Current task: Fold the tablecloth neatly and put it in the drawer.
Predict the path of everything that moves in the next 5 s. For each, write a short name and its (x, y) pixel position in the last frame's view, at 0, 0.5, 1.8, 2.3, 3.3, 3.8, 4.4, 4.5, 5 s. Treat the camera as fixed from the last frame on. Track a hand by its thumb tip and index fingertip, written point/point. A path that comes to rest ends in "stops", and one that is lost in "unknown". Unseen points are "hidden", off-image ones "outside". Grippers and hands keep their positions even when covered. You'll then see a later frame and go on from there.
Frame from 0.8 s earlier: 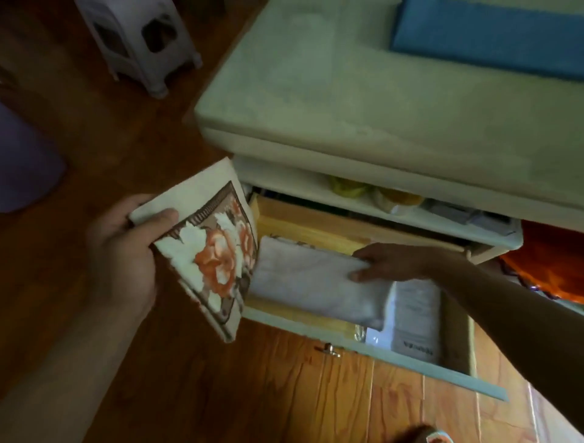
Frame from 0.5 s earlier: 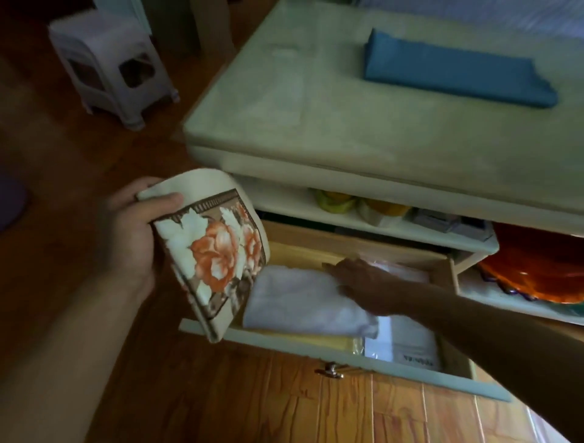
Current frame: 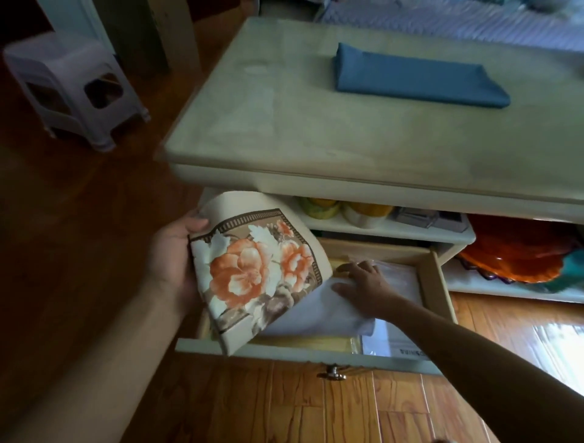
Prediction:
folded floral tablecloth: (255, 267) (293, 302) (300, 309) (298, 289) (298, 289) (298, 289) (298, 289) (298, 289) hidden
folded white cloth: (319, 312) (368, 316) hidden hidden hidden hidden hidden hidden hidden
folded blue tablecloth: (415, 78) (415, 78) (415, 78) (415, 78) (425, 71) (371, 147) (327, 217) (320, 240) (331, 298)
left hand: (215, 222)/(230, 207) (265, 249)/(266, 235) (293, 324)/(305, 279) (326, 121)/(315, 116) (319, 113)/(312, 113) (240, 150)/(279, 172) (238, 212)/(245, 194) (225, 235)/(232, 208) (270, 293)/(262, 250)
right hand: (330, 286)/(336, 275) (352, 255)/(339, 271) (317, 292)/(315, 261) (426, 105)/(417, 101) (392, 70)/(387, 65) (343, 175)/(331, 169) (489, 186)/(425, 211) (436, 214)/(405, 217) (402, 276)/(410, 265)

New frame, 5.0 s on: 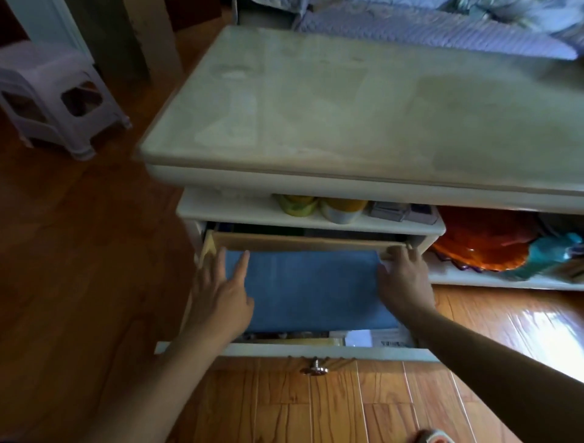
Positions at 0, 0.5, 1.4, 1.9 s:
folded blue tablecloth: (310, 290) (299, 293) (302, 274) (302, 274)
white wooden drawer with metal knob: (312, 311) (312, 311) (312, 298) (311, 253)
left hand: (250, 289)/(242, 247) (280, 316)/(278, 268) (256, 330)/(276, 292) (282, 263)/(263, 252)
right hand: (377, 266)/(384, 256) (331, 308)/(325, 265) (346, 347)/(321, 316) (363, 283)/(369, 264)

